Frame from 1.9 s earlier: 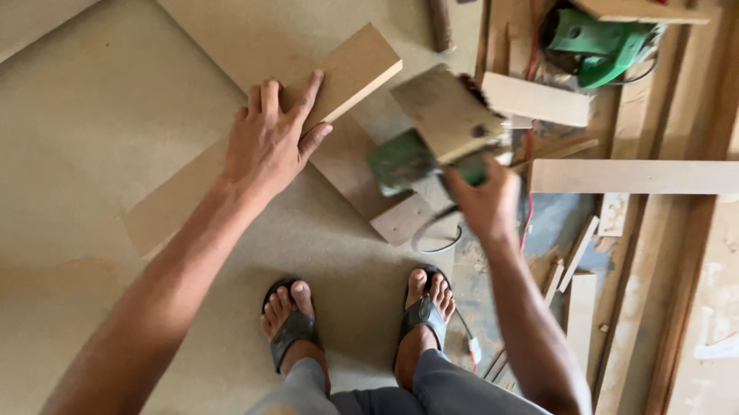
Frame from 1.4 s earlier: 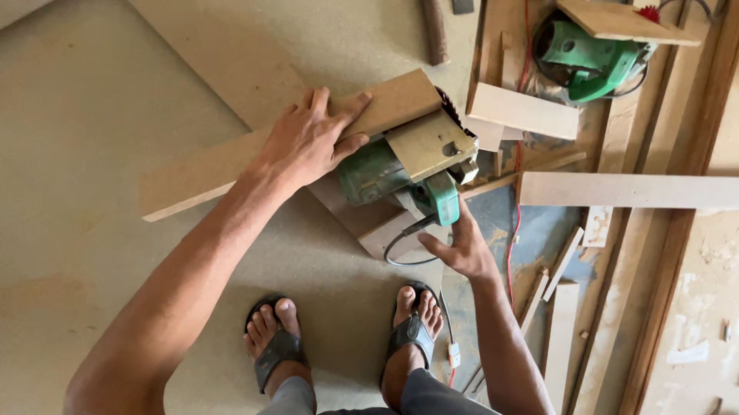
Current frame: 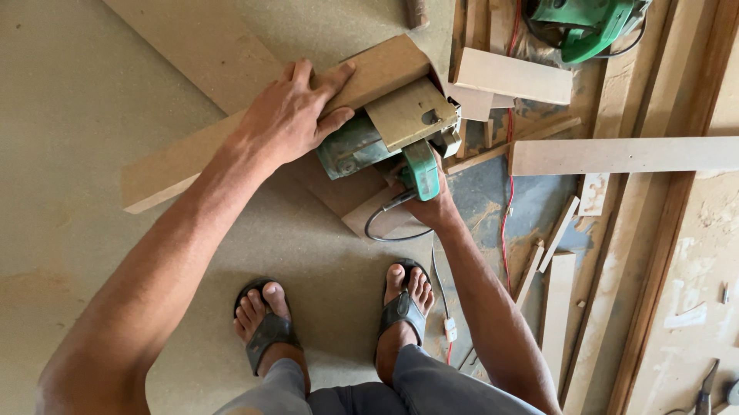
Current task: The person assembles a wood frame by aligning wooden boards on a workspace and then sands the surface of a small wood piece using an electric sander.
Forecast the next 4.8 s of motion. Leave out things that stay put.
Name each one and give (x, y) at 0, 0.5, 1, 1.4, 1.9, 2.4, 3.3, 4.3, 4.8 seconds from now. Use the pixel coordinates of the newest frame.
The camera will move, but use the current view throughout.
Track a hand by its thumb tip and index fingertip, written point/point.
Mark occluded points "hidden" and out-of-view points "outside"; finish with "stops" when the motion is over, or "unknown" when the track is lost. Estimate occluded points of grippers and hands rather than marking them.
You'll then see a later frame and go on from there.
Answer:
short light-brown MDF board: (277, 123) (279, 123) (280, 126) (280, 130) (280, 133) (281, 138) (175, 198) outside outside
left hand: (351, 114)/(345, 65) (350, 115)/(345, 67) (351, 120)/(346, 71) (352, 122)/(348, 73) (353, 127)/(349, 76) (356, 132)/(353, 81) (228, 233)/(187, 137) outside outside
right hand: (391, 183)/(398, 167) (393, 185)/(397, 164) (391, 184)/(395, 162) (390, 184)/(397, 164) (391, 184)/(395, 165) (389, 184)/(394, 163) (424, 194)/(439, 165) outside outside

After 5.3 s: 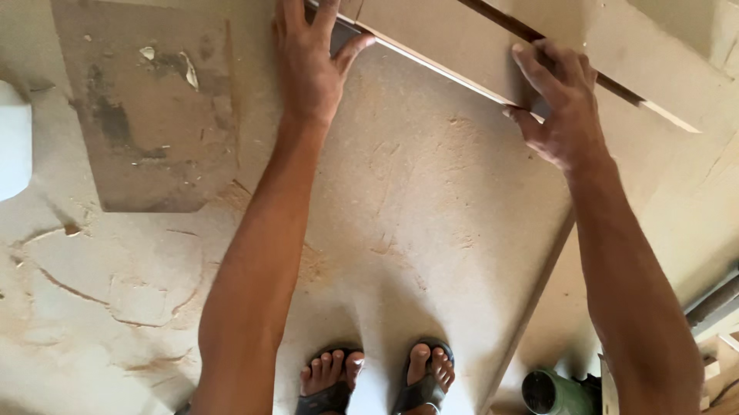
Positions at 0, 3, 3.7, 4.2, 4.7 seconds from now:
short light-brown MDF board: (499, 63) (503, 89) (656, 363) (557, 373) (568, 391)
green circular saw with metal base plate: (572, 394) (572, 394) (572, 394) (577, 404) outside
right hand: (501, 116)/(511, 50) (501, 121)/(520, 60) outside outside outside

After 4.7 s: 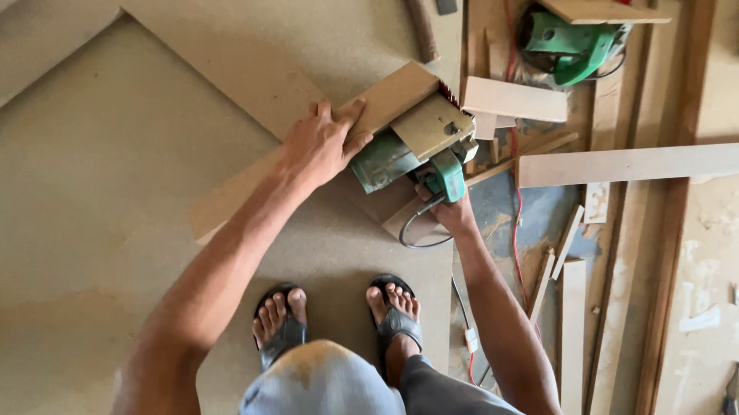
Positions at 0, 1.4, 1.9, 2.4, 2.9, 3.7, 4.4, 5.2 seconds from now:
short light-brown MDF board: (314, 152) (322, 151) (323, 152) (325, 155) (317, 141) (321, 142) (294, 176) outside
green circular saw with metal base plate: (413, 141) (414, 140) (415, 142) (415, 138) (411, 138) (413, 136) (423, 149) (437, 126)
left hand: (369, 135)/(358, 98) (373, 144)/(365, 105) (375, 150)/(370, 109) (371, 150)/(361, 110) (366, 132)/(357, 93) (374, 143)/(369, 101) (327, 204)/(314, 135) outside
right hand: (418, 186)/(425, 172) (419, 189)/(425, 175) (420, 188)/(424, 177) (421, 187)/(425, 169) (420, 188)/(424, 174) (420, 187)/(421, 177) (434, 196)/(450, 166) (109, 176)/(39, 96)

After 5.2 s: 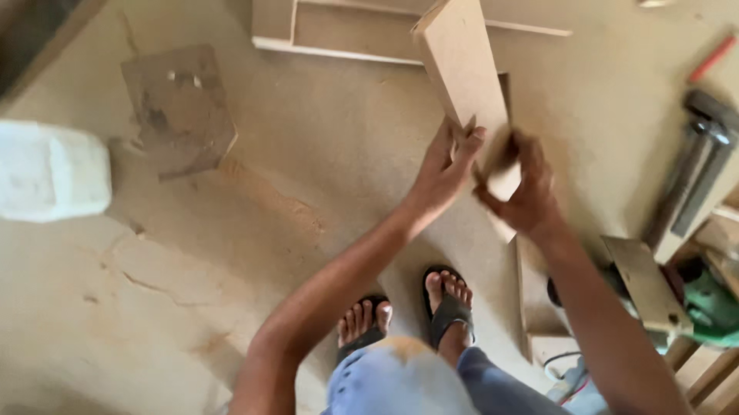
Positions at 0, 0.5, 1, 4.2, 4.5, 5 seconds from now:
short light-brown MDF board: (479, 110) (427, 38) (400, 38) (377, 51) stops
left hand: (474, 131)/(472, 104) (314, 64)/(265, 35) (314, 73)/(276, 32) (318, 69)/(305, 64) stops
right hand: (478, 186)/(514, 126) (443, 75)/(429, 14) (422, 72)/(402, 28) (368, 80)/(348, 37) stops

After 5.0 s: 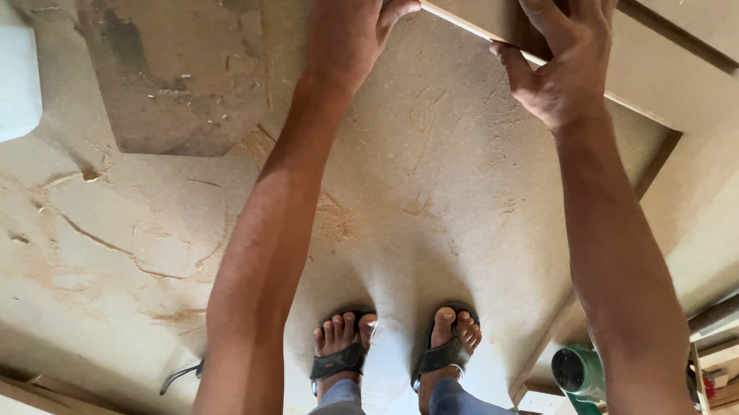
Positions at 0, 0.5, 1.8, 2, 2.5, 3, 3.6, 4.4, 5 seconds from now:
short light-brown MDF board: (533, 21) (574, 43) (601, 379) (616, 382) (613, 374) (608, 364) (615, 367) (615, 365) (618, 373)
green circular saw with metal base plate: (584, 376) (584, 376) (629, 399) (627, 401) (624, 395) (622, 391) (618, 385) stops
left hand: (422, 8)/outside (440, 17)/outside (612, 400)/(653, 387) (622, 401)/(655, 382) (613, 391)/(646, 371) (607, 384)/(636, 361) (612, 387)/(642, 365) (611, 387)/(640, 363) (614, 396)/(643, 373)
right hand: (495, 52)/outside (502, 62)/outside outside outside/(619, 413) (591, 412)/(613, 408) (591, 407)/(601, 404) (585, 401)/(598, 400) (583, 401)/(593, 403) (581, 397)/(591, 399)

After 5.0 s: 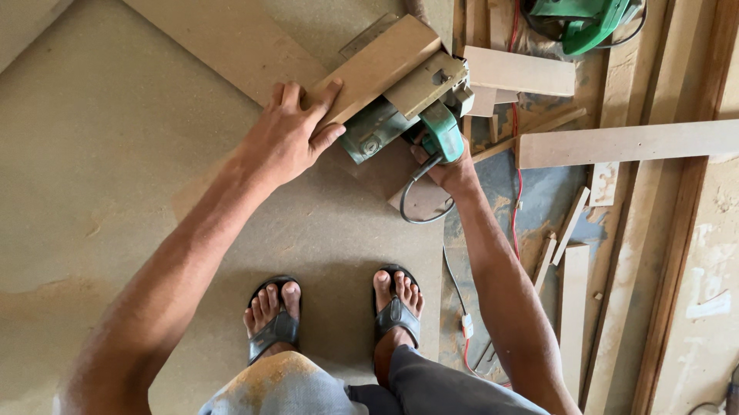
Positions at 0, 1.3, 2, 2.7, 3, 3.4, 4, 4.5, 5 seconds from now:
short light-brown MDF board: (307, 118) (283, 103) (296, 105) (299, 108) (299, 108) (302, 111) (313, 121) (341, 196) outside
green circular saw with metal base plate: (406, 106) (401, 97) (405, 97) (404, 98) (404, 98) (404, 98) (407, 98) (399, 74) (288, 152)
left hand: (343, 131)/(335, 86) (321, 111)/(309, 70) (329, 115)/(318, 73) (333, 119)/(323, 77) (336, 120)/(325, 77) (338, 125)/(329, 81) (347, 140)/(342, 93) (337, 240)/(341, 183) outside
right hand: (414, 150)/(419, 142) (416, 151)/(420, 132) (416, 150)/(419, 135) (413, 149)/(418, 140) (414, 149)/(418, 138) (414, 149)/(417, 139) (414, 147)/(418, 137) (433, 136)/(437, 114) (265, 177)/(270, 112)

